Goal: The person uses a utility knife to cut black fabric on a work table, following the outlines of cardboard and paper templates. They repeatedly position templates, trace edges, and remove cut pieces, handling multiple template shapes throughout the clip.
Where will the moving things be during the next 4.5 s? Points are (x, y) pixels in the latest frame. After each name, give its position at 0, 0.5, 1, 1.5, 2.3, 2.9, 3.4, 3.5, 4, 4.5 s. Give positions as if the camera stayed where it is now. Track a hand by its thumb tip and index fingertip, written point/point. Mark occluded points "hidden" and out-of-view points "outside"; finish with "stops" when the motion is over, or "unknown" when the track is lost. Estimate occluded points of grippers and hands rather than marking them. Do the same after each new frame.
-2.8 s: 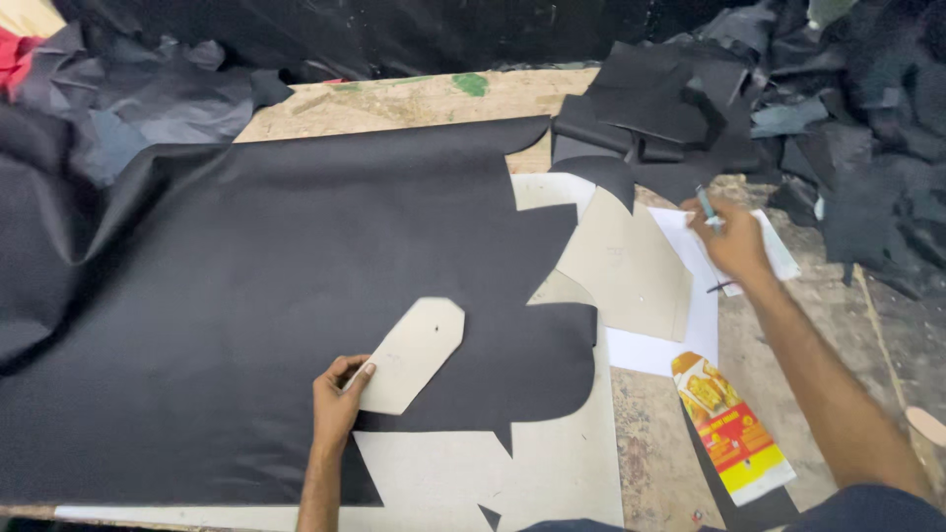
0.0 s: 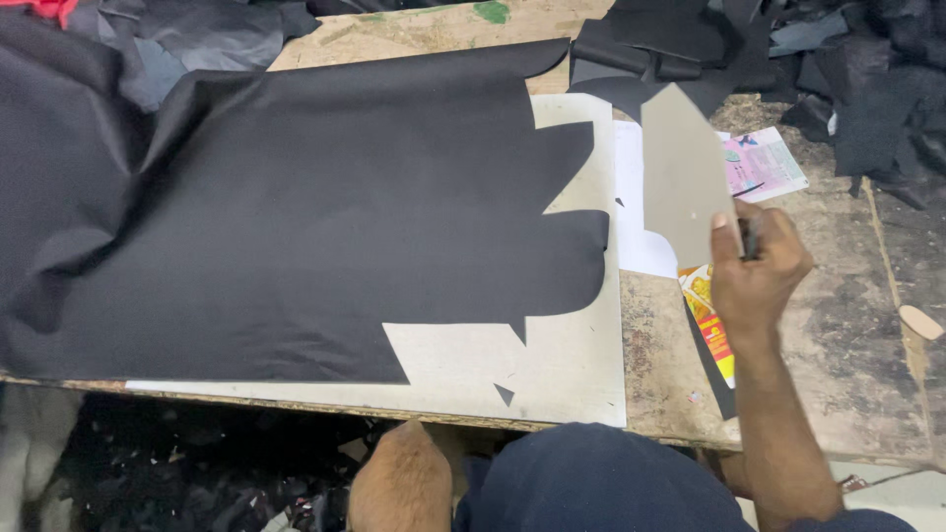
large cardboard template with yellow printed side: (686, 177) (507, 274) (529, 258) (539, 263) (542, 270) stops
teal utility knife: (746, 236) (610, 279) (591, 340) (593, 336) (630, 371) (617, 345) (613, 347) (614, 347) (614, 347) (602, 352)
right hand: (719, 221)/(724, 213) (577, 269)/(583, 239) (585, 338)/(583, 314) (593, 349)/(590, 313) (623, 361)/(624, 339) (608, 342)/(610, 314) (608, 351)/(607, 319) (608, 350)/(607, 321) (607, 349)/(605, 318) (603, 362)/(598, 327)

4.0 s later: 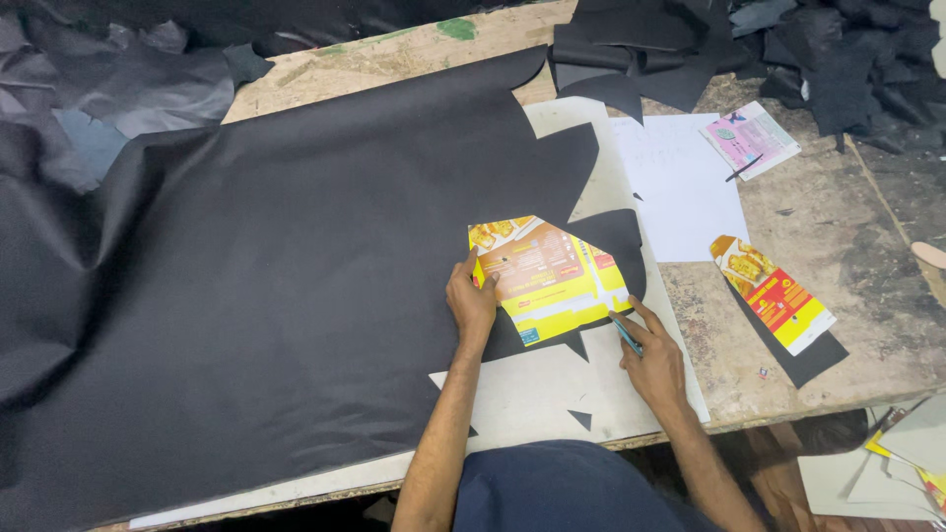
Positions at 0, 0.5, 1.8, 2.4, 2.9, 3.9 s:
teal utility knife: (628, 338) (618, 345) (625, 342) (624, 340) (620, 329) (639, 263)
left hand: (494, 277)/(472, 247) (491, 279)/(469, 251) (500, 285)/(494, 237) (495, 305)/(498, 245) (540, 303)/(541, 248) (549, 313)/(539, 243)
right hand: (622, 342)/(613, 312) (621, 355)/(609, 322) (629, 350)/(614, 317) (627, 347)/(613, 316) (628, 339)/(617, 314) (621, 269)/(632, 262)

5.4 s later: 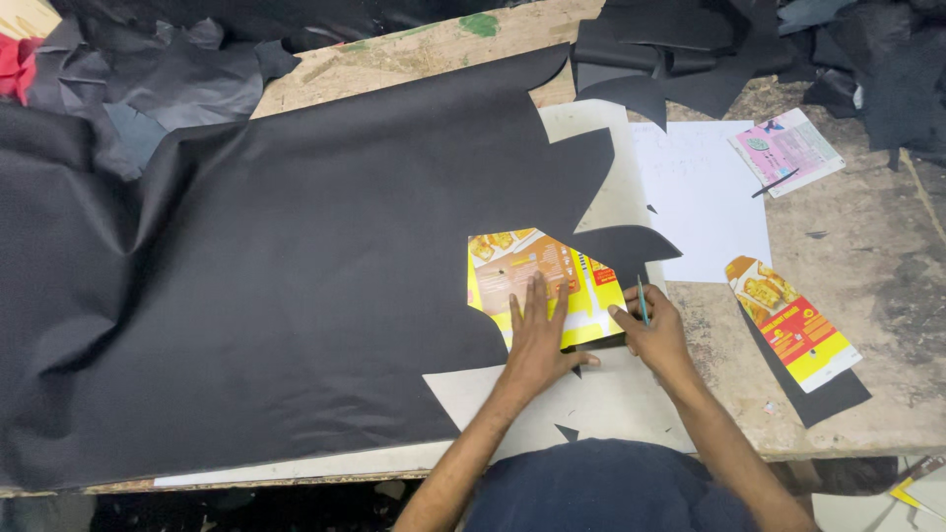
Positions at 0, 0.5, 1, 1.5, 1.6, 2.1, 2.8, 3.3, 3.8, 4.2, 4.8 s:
large cardboard template with yellow printed side: (544, 288) (564, 314) (529, 339) (544, 274) (546, 275) (544, 276) (545, 276) (544, 274) (539, 273) (458, 232) (544, 269)
teal utility knife: (643, 301) (667, 303) (620, 358) (620, 278) (620, 282) (642, 310) (629, 331) (624, 335) (623, 332) (639, 342) (622, 276)
left hand: (581, 351)/(556, 279) (523, 321)/(530, 310) (488, 299)/(492, 281) (498, 266)/(469, 230) (501, 272)/(477, 238) (501, 276)/(478, 241) (500, 276)/(476, 242) (499, 277)/(475, 244) (490, 263)/(462, 245) (475, 291)/(465, 281) (538, 339)/(515, 310)
right hand: (611, 312)/(623, 300) (631, 298)/(643, 256) (587, 364)/(577, 351) (608, 287)/(622, 260) (609, 291)/(621, 261) (629, 313)/(629, 296) (632, 337)/(621, 313) (627, 342)/(622, 313) (628, 339)/(620, 312) (613, 334)/(609, 319) (601, 286)/(613, 247)

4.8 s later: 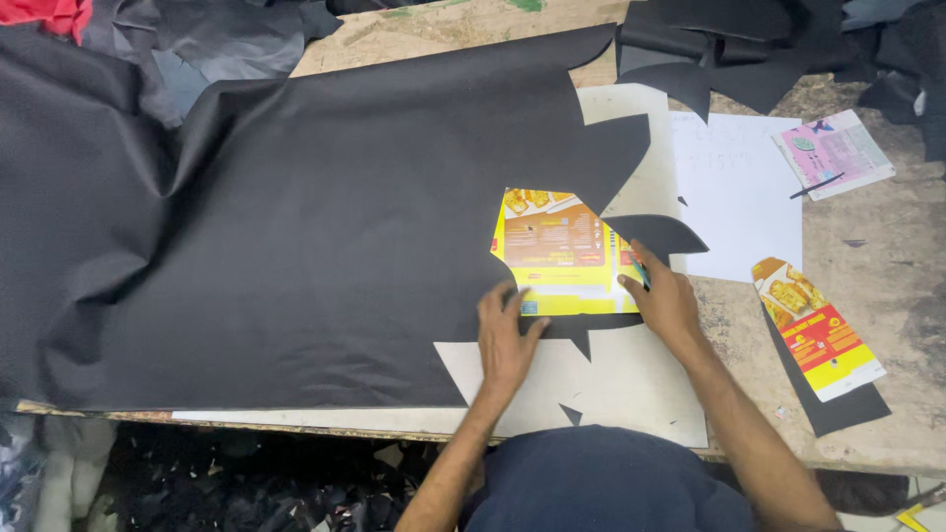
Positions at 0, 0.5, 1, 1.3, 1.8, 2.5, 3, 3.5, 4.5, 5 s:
large cardboard template with yellow printed side: (563, 256) (560, 271) (562, 272) (562, 273) (561, 270) (560, 274) (565, 271) stops
teal utility knife: (641, 270) (634, 277) (639, 277) (690, 312) (643, 306) (653, 302) (660, 301) (606, 335) (721, 331) (658, 276)
left hand: (550, 324)/(529, 293) (534, 346)/(516, 282) (536, 337)/(516, 285) (535, 334)/(515, 282) (531, 326)/(509, 273) (534, 331)/(516, 276) (540, 286)/(533, 259) (574, 288)/(620, 257) (576, 310)/(636, 289) (596, 288)/(636, 281)
right hand: (619, 279)/(635, 241) (618, 287)/(638, 257) (622, 290)/(640, 267) (671, 309)/(670, 291) (632, 308)/(636, 290) (640, 303)/(645, 286) (646, 307)/(653, 283) (578, 340)/(567, 330) (719, 336)/(696, 324) (630, 378)/(626, 365)

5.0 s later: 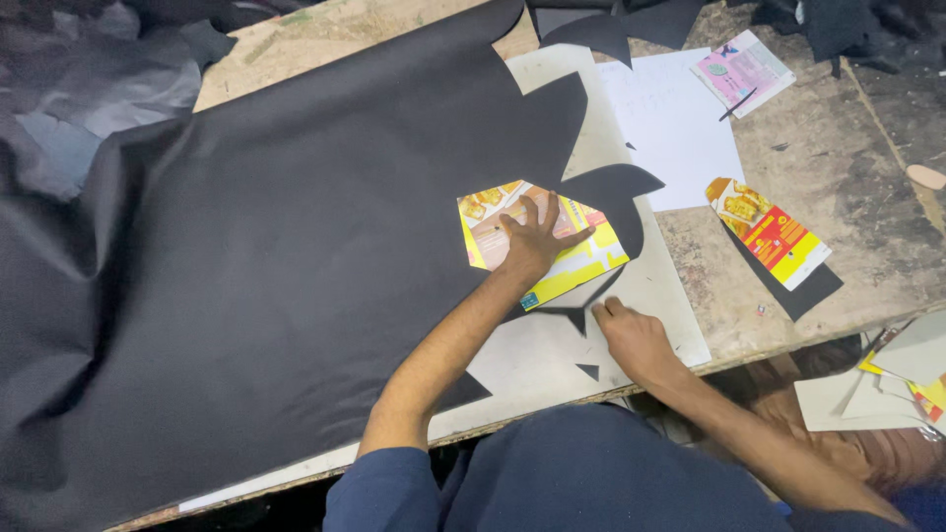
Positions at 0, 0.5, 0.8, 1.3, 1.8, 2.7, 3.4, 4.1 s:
teal utility knife: (609, 222) (542, 189) (509, 180) (515, 183) (586, 169) (634, 219) (659, 282) (494, 223)
left hand: (556, 248)/(590, 231) (557, 250)/(570, 225) (561, 251)/(557, 216) (565, 252)/(554, 221) (554, 259)/(572, 224) (544, 256)/(574, 208) (551, 249)/(579, 205) (511, 206)/(547, 195)
right hand: (611, 321)/(603, 310) (560, 198)/(544, 185) (493, 189)/(479, 181) (508, 203)/(486, 189) (572, 178)/(553, 167) (652, 229)/(629, 207) (664, 294)/(658, 273) (500, 230)/(501, 211)

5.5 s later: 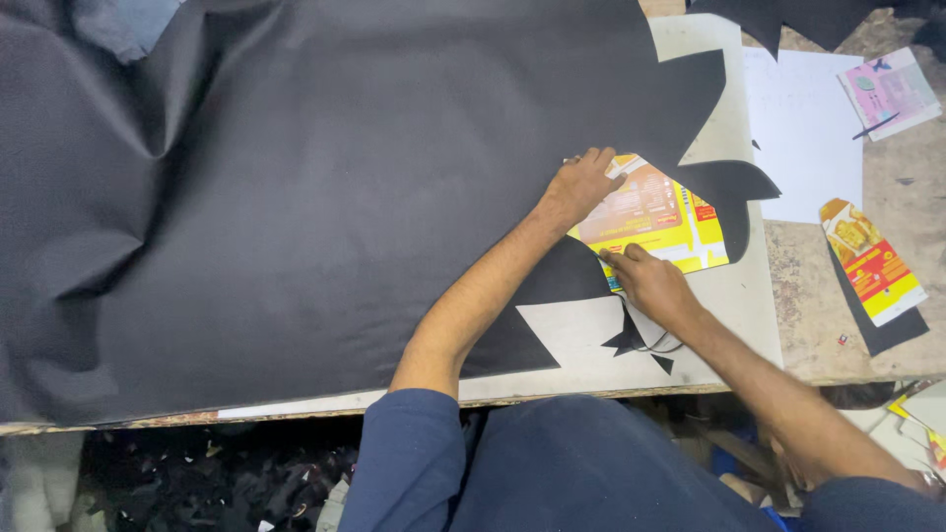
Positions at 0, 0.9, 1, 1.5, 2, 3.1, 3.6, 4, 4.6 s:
large cardboard template with yellow printed side: (650, 222) (646, 222) (647, 221) (651, 211) (572, 68) (560, 69) stops
teal utility knife: (618, 265) (666, 312) stops
polygonal black fabric piece: hidden hidden hidden hidden (581, 221) (583, 227) (585, 227) (710, 182) outside
left hand: (605, 187)/(622, 176) (568, 201)/(583, 139) (570, 208)/(574, 138) (558, 138)/(547, 119) (476, 114)/(455, 102) (470, 127)/(450, 115) (471, 127)/(449, 115) (472, 129)/(451, 117) (472, 135)/(451, 123)
right hand: (614, 274)/(602, 253) (657, 253)/(695, 225) (649, 249)/(693, 220) (634, 247)/(673, 224) (632, 253)/(673, 223) (623, 234)/(643, 216) (624, 241)/(631, 216) (729, 192)/(739, 167) outside

